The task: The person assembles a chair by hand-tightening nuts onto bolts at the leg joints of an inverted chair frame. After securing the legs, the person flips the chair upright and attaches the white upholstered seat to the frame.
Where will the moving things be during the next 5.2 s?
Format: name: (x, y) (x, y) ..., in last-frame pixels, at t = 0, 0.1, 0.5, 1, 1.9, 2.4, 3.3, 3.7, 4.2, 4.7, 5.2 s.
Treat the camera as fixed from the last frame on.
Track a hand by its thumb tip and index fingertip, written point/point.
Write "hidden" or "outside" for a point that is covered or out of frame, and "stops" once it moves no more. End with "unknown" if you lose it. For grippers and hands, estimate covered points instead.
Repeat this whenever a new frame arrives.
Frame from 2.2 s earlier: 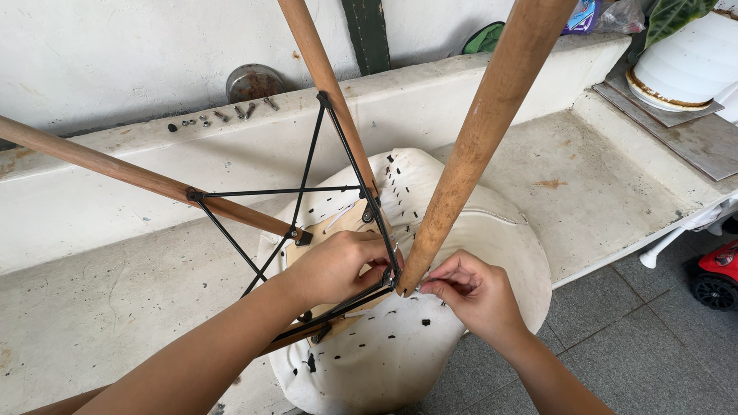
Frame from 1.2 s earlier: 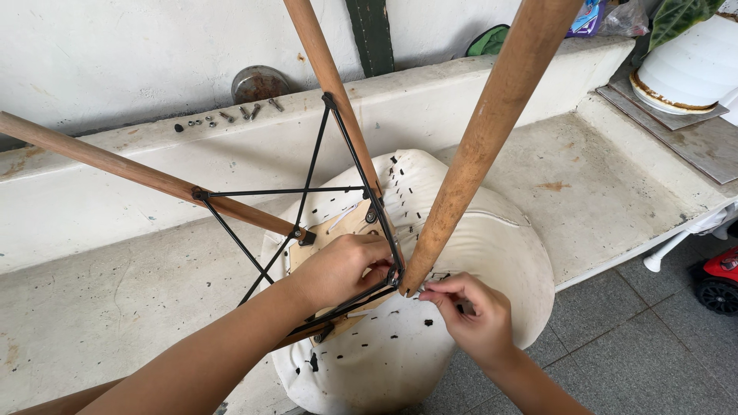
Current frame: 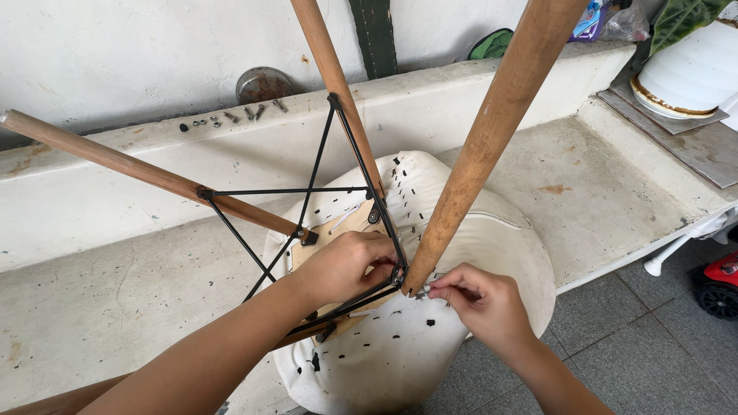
right hand: (440, 292)/(438, 288) (441, 289)/(441, 285) (442, 281)/(442, 277) (442, 279)/(443, 274) (442, 290)/(440, 285) (436, 281)/(438, 275) (428, 290)/(437, 280) (429, 304)/(435, 314) (428, 321)/(426, 321) (442, 297)/(443, 293) (440, 282)/(444, 279)

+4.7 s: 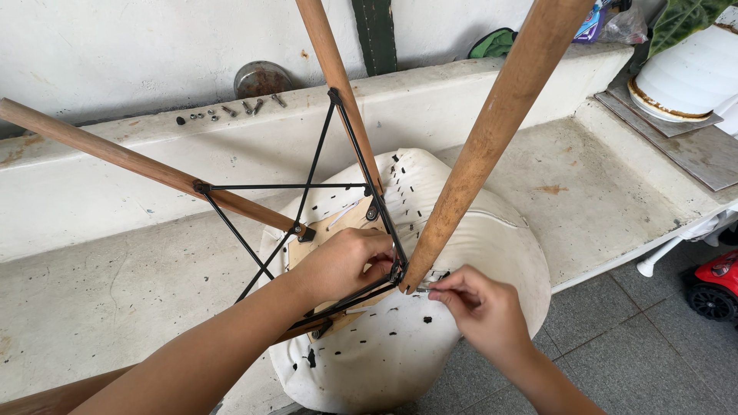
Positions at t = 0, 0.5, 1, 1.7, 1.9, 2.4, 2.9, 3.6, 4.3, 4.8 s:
right hand: (437, 294)/(438, 291) (435, 280)/(439, 277) (431, 285)/(437, 280) (421, 318)/(423, 319) (420, 318)/(421, 319) (428, 321)/(423, 317) (438, 288)/(440, 284) (435, 284)/(437, 280) (435, 281)/(438, 277) (429, 282)/(437, 278)

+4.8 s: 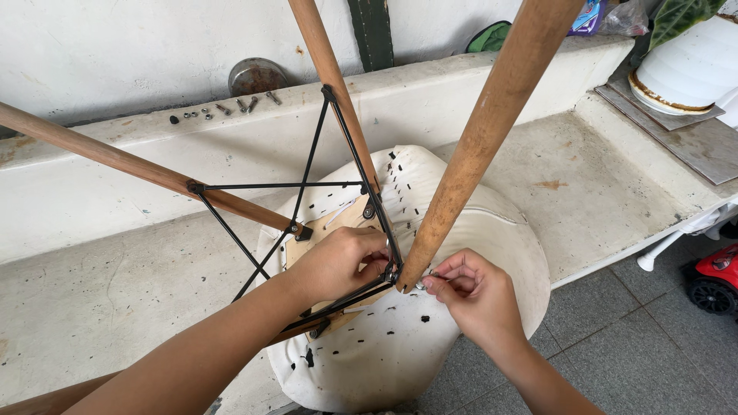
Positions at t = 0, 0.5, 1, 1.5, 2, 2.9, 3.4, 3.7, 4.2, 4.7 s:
right hand: (428, 280)/(436, 276) (426, 308)/(421, 310) (427, 327)/(418, 320) (443, 283)/(439, 278) (441, 275)/(437, 273) (432, 289)/(435, 281) (431, 290)/(431, 292) (421, 311)/(418, 311) (427, 317)/(419, 321) (435, 289)/(433, 286)

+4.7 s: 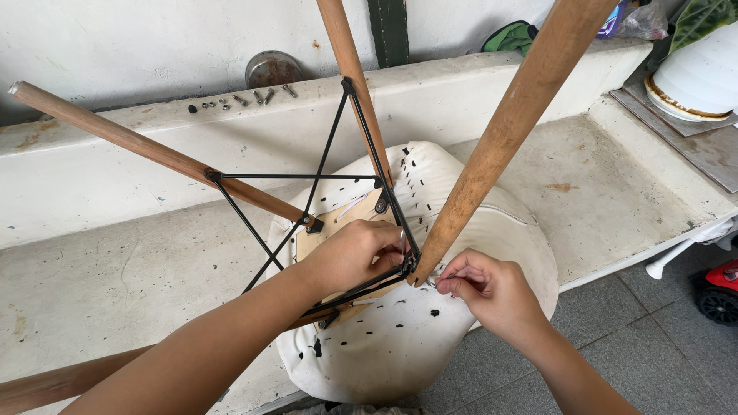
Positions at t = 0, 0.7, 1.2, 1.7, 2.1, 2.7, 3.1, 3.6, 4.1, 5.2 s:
right hand: (445, 284)/(444, 281) (443, 279)/(445, 277) (425, 307)/(430, 309) (440, 302)/(436, 303) (448, 279)/(449, 277) (442, 277)/(446, 272) (426, 305)/(431, 308) (440, 306)/(437, 308) (444, 283)/(446, 281) (445, 279)/(449, 276)

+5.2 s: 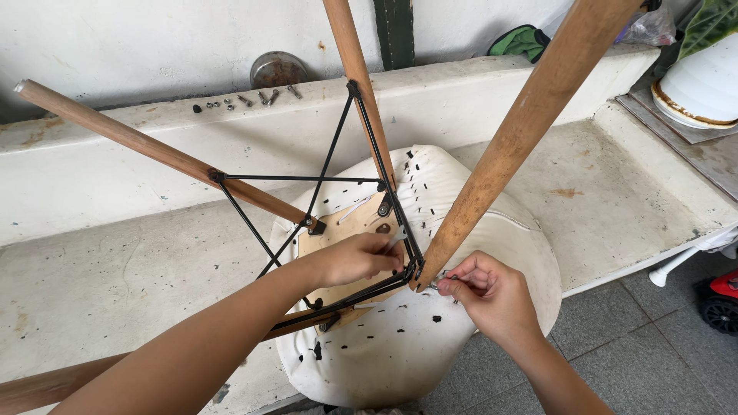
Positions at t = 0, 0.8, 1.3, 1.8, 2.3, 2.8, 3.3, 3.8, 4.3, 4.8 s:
small silver wrench: (397, 236) (401, 266) (403, 261) (402, 258) (403, 258) (404, 260) (404, 265) (401, 257) (400, 252) (401, 259)
left hand: (397, 262)/(399, 267) (408, 271)/(416, 273) (409, 268)/(412, 278) (408, 264)/(410, 275) (410, 266)/(414, 266) (407, 266)/(405, 277) (411, 273)/(413, 281) (406, 265)/(402, 276) (410, 258)/(395, 284) (410, 266)/(420, 264)
right hand: (446, 283)/(450, 280) (447, 287)/(451, 284) (432, 312)/(434, 313) stops

